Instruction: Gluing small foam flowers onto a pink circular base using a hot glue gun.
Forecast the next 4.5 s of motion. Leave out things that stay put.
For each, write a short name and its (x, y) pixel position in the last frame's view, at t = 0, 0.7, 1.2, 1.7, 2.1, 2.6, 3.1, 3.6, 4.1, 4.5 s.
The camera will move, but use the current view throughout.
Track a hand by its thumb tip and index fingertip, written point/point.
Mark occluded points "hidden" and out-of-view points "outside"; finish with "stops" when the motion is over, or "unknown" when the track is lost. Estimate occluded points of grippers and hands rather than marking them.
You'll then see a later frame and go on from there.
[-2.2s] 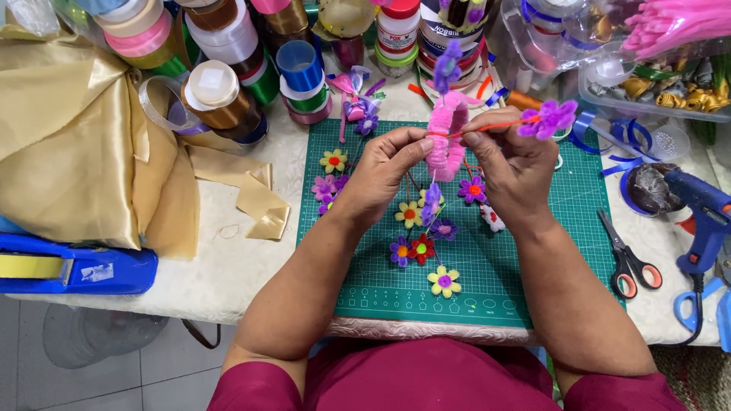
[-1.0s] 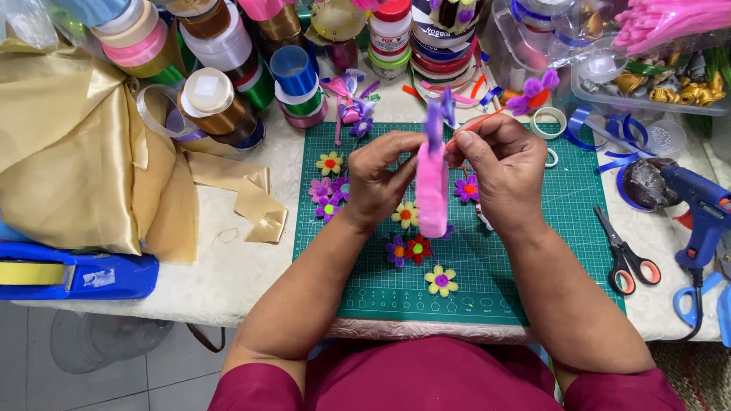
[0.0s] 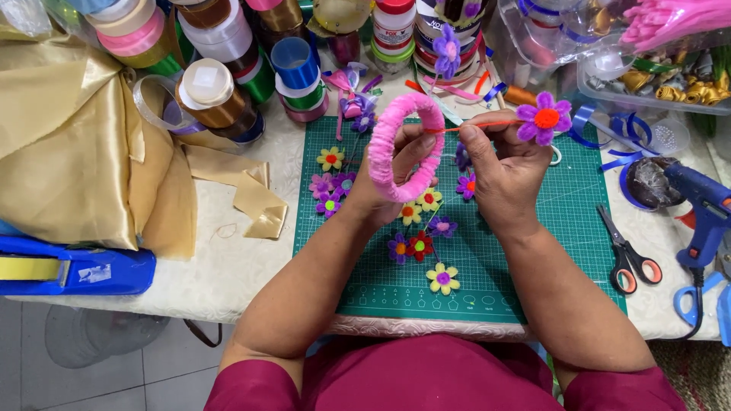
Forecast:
pink fuzzy ring: (405, 147) (405, 149) (407, 151) (406, 153) (405, 154) (415, 147) (442, 163) (409, 145) (422, 145) (452, 157)
purple flower with orange center and stem: (545, 118) (544, 122) (542, 126) (542, 131) (541, 132) (538, 143) (468, 187) (443, 198) (466, 194) (501, 203)
left hand: (439, 136)/(444, 124) (441, 147)/(442, 127) (440, 142)/(439, 115) (435, 137)/(438, 126) (435, 134)/(437, 127) (433, 142)/(432, 139) (446, 144)/(449, 138) (424, 149)/(428, 141) (432, 139)/(434, 128) (433, 141)/(434, 130)
right hand: (468, 121)/(467, 125) (466, 123)/(467, 125) (466, 123)/(467, 124) (465, 127)/(468, 126) (463, 128)/(466, 127) (459, 130)/(463, 132) (444, 150)/(454, 161) (442, 133)/(443, 133) (437, 137)/(436, 136) (449, 137)/(442, 128)

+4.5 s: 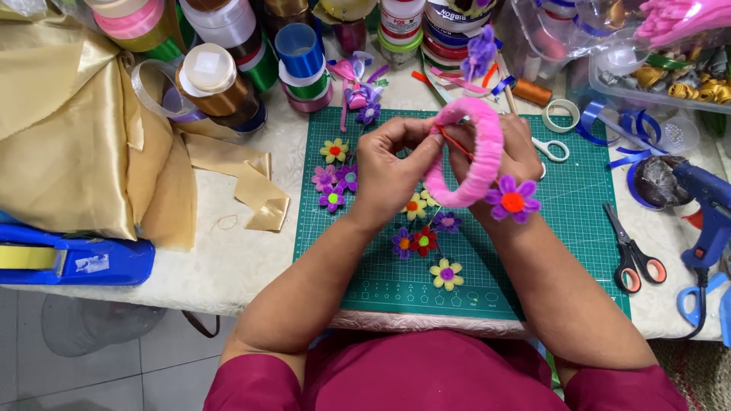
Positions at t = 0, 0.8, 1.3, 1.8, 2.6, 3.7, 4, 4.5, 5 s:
pink fuzzy ring: (463, 152) (474, 155) (467, 154) (445, 147) (436, 139) (401, 115) (402, 117) (417, 124) (448, 147)
purple flower with orange center and stem: (513, 200) (520, 201) (486, 216) (477, 216) (473, 211) (402, 176) (382, 155) (404, 165) (452, 217)
blue hot glue gun: (708, 200) (708, 200) (708, 200) (708, 200) (708, 200) (708, 200) (719, 206) (727, 189) (628, 238)
left hand: (444, 135)/(445, 123) (440, 138)/(442, 122) (443, 139)/(444, 122) (442, 137)/(451, 126) (441, 136)/(446, 128) (429, 145)/(436, 120) (394, 136)/(424, 135) (425, 142)/(434, 138) (453, 165)/(444, 169)
right hand: (461, 131)/(453, 121) (442, 137)/(444, 135) (449, 126)/(447, 126) (447, 129)/(458, 135) (439, 142)/(448, 133) (687, 240)/(696, 240) (694, 227)/outside (722, 221)/(696, 222) (600, 252)/(610, 242)

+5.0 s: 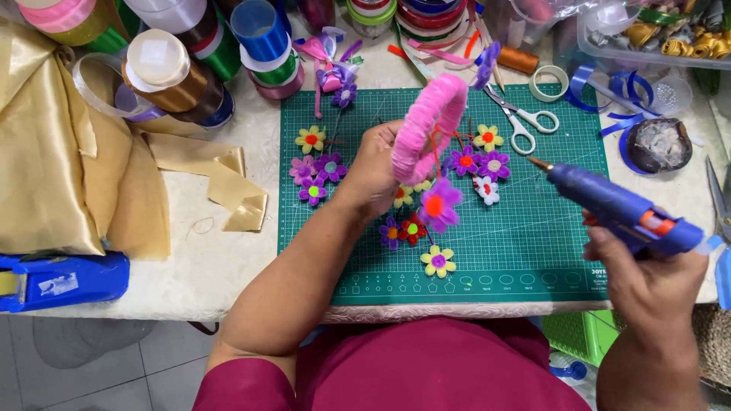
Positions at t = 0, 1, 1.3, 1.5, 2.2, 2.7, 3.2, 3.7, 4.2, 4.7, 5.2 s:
pink fuzzy ring: (429, 129) (439, 146) (452, 153) (456, 157) (463, 161) (462, 160) (461, 158) (461, 158) (459, 155) (447, 144) (432, 133)
purple flower with orange center and stem: (439, 204) (446, 227) (454, 235) (466, 237) (468, 236) (471, 237) (472, 235) (471, 234) (469, 232) (457, 220) (441, 209)
blue hot glue gun: (623, 212) (647, 255) (558, 209) (549, 203) (543, 198) (536, 198) (532, 198) (531, 199) (530, 200) (656, 184) (708, 163)
left hand: (437, 148)/(427, 154) (448, 165)/(450, 153) (455, 157)/(456, 152) (456, 154)/(459, 152) (453, 152)/(458, 151) (451, 153)/(458, 149) (451, 151)/(457, 149) (449, 150)/(456, 149) (447, 149)/(454, 146) (443, 142)/(446, 138) (435, 137)/(442, 134)
right hand: (594, 228)/(603, 217) (609, 268)/(636, 236) (535, 222)/(545, 222) (529, 217)/(547, 214) (521, 213)/(544, 209) (519, 211)/(540, 212) (516, 210)/(538, 210) (516, 213)/(540, 209) (516, 213)/(540, 210) (627, 193)/(628, 213) (695, 180)/(684, 190)

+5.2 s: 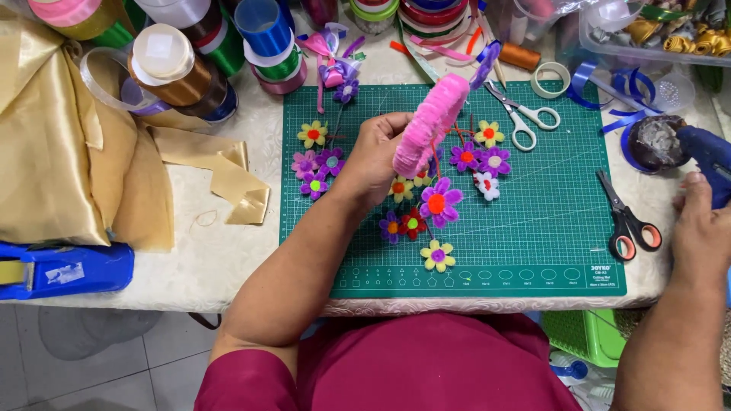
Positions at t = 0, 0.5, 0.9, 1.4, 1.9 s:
left hand: (435, 130)/(441, 127) (429, 141)/(427, 146) (428, 148)/(428, 147) (426, 145)/(421, 148) (429, 136)/(424, 145)
right hand: (697, 175)/(686, 186) (720, 182)/(714, 190) (708, 189)/(710, 183) (690, 188)/(702, 182) (703, 197)/(702, 192)

